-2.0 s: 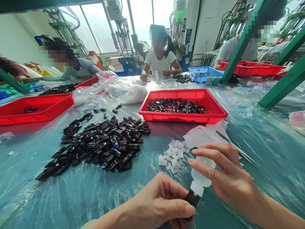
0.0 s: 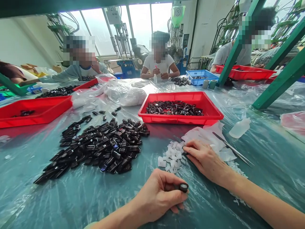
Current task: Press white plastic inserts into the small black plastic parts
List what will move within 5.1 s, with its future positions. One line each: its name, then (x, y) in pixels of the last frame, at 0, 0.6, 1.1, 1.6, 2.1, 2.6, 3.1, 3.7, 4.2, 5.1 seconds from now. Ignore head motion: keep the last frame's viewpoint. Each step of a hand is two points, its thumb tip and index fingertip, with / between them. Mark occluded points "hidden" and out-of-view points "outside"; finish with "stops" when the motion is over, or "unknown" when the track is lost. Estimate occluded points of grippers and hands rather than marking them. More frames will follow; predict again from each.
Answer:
small black plastic part: (183, 188) (184, 188) (182, 188) (182, 189) (181, 182) (181, 185) (184, 192) (182, 188) stops
white plastic insert: hidden (186, 173) (182, 182) (181, 184) (182, 177) (182, 178) (185, 186) (183, 182) (182, 182) (180, 173)
left hand: (192, 196)/(191, 195) (192, 196)/(191, 197) (188, 193)/(191, 200) (188, 195)/(190, 203) (190, 188)/(189, 196) (191, 194)/(192, 199) (191, 200)/(191, 207) (190, 198)/(191, 204) (188, 197)/(189, 201) (182, 177)/(188, 196)
right hand: (189, 153)/(184, 154) (190, 174)/(187, 178) (188, 185)/(183, 190) (188, 187)/(188, 199) (212, 160)/(214, 169) (201, 170)/(204, 177) (188, 185)/(188, 188) (186, 186)/(177, 187) (185, 185)/(179, 192) (190, 183)/(177, 170)

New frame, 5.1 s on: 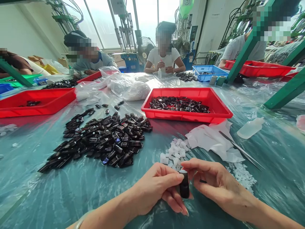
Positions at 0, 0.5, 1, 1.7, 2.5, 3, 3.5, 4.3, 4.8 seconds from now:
translucent glue bottle: (250, 128) (250, 128) (250, 128) (250, 128) (250, 128) (250, 128) (248, 125) (207, 161) (205, 164)
small black plastic part: (184, 185) (182, 179) hidden hidden hidden hidden hidden hidden hidden
small black plastic part: hidden hidden hidden hidden (186, 175) (185, 180) (184, 179) (190, 186) (192, 189)
white plastic insert: (183, 171) (181, 165) hidden hidden hidden hidden hidden hidden hidden
left hand: (185, 175)/(191, 196) (186, 171)/(188, 189) (179, 96)/(179, 102) (135, 149)/(138, 148) (184, 165)/(190, 170) (192, 180)/(188, 178) (193, 181)/(186, 178) (198, 195)/(194, 188) (199, 196)/(196, 192)
right hand: (193, 182)/(180, 168) (188, 178)/(177, 164) (187, 182)/(177, 165) (187, 183)/(176, 172) (193, 171)/(180, 162) (209, 151)/(204, 139) (241, 121)/(242, 120) (210, 159)/(193, 155) (205, 169)/(191, 162)

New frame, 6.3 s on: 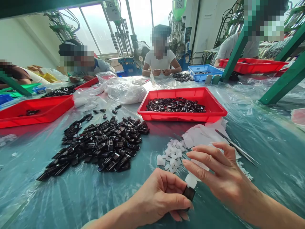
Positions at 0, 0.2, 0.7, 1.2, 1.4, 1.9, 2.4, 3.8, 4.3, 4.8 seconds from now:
translucent glue bottle: (200, 165) (200, 166) (200, 167) (200, 168) (200, 168) (199, 167) (201, 169) (251, 124) (249, 126) (249, 126)
small black plastic part: (189, 195) (188, 194) (187, 193) (190, 196) (189, 196) (189, 196) (188, 194) (182, 185) stops
left hand: (196, 204)/(195, 203) (196, 202)/(195, 202) (194, 202)/(195, 201) (195, 205)/(196, 205) (195, 204)/(196, 204) (196, 205)/(197, 206) (194, 203)/(196, 202) (191, 194)/(186, 188) (195, 196)/(190, 190) (192, 194)/(188, 188)
right hand: (200, 172)/(187, 167) (199, 172)/(186, 166) (200, 170)/(187, 169) (199, 172)/(186, 169) (200, 172)/(187, 170) (199, 171)/(185, 166) (200, 171)/(188, 170) (241, 114)/(251, 107) (183, 158)/(176, 156) (190, 169)/(187, 172)

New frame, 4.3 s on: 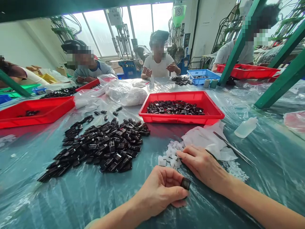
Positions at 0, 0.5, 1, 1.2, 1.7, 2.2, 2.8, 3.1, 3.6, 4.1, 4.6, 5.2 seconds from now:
small black plastic part: (185, 184) (184, 183) (183, 183) (183, 184) (183, 186) (185, 183) (185, 185) (186, 186) (187, 188) (188, 190) (188, 191) (187, 186)
white plastic insert: hidden (187, 168) (183, 176) (183, 178) (183, 181) (186, 178) (186, 179) (187, 180) (188, 183) (189, 185) (189, 186) (188, 181)
left hand: (196, 193)/(190, 188) (193, 192)/(189, 186) (190, 190)/(187, 187) (190, 191)/(186, 188) (191, 194)/(188, 191) (194, 190)/(188, 190) (194, 192)/(189, 190) (195, 194)/(189, 191) (198, 196)/(191, 191) (197, 199)/(192, 194) (198, 199)/(194, 194) (193, 194)/(191, 191)
right hand: (184, 158)/(177, 157) (190, 168)/(188, 171) (185, 181)/(183, 186) (185, 183)/(185, 190) (185, 184)/(185, 193) (221, 159)/(223, 166) (219, 169)/(224, 176) (215, 167)/(220, 174) (197, 175)/(200, 180) (190, 182)/(193, 189) (192, 184)/(192, 191) (191, 185)/(186, 190)

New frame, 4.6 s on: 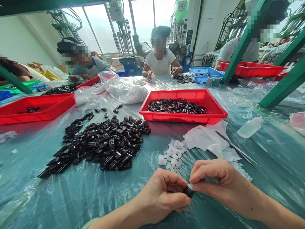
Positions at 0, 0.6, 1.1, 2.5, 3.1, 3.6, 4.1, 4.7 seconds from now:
small black plastic part: (189, 191) (188, 187) (185, 182) (183, 181) (183, 184) (178, 175) (176, 116) hidden
white plastic insert: (190, 186) (189, 182) (186, 176) (184, 173) (184, 171) (179, 164) hidden hidden
left hand: (200, 200)/(194, 195) (194, 195)/(192, 192) (191, 188)/(190, 187) (190, 185)/(188, 184) (182, 169)/(190, 188) (184, 170)/(183, 175) (182, 112)/(182, 113) (135, 148)/(140, 148)
right hand: (193, 184)/(193, 192) (192, 185)/(187, 191) (188, 180)/(182, 180) (189, 180)/(181, 178) (188, 176)/(179, 176) (188, 171)/(182, 167) (189, 174)/(182, 169) (189, 173)/(182, 173)

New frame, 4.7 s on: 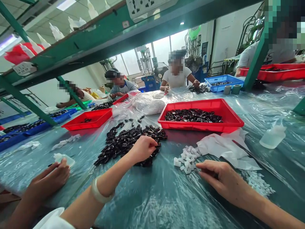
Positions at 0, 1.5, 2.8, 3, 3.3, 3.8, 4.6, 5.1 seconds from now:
small black plastic part: hidden (192, 180) (189, 171) (190, 172) (190, 173) (193, 172) stops
metal tweezers: (258, 160) (258, 160) (258, 160) (258, 160) (252, 151) (248, 156) (230, 145) (232, 141)
white tissue: (226, 148) (226, 148) (226, 148) (226, 148) (226, 148) (224, 149) (222, 146) (222, 144)
left hand: (155, 147)/(159, 148) (199, 169)/(192, 175) (192, 161)/(192, 170) (193, 162)/(192, 170) (193, 163)/(194, 173) (198, 172)/(197, 173) (199, 173)/(198, 174) (200, 174)/(199, 174)
right hand: (201, 171)/(195, 172) (195, 187)/(196, 190) (232, 150)/(230, 148) (260, 156)/(259, 161) (262, 155)/(255, 156) (246, 156)/(250, 159) (233, 141)/(231, 134) (233, 140)/(233, 130)

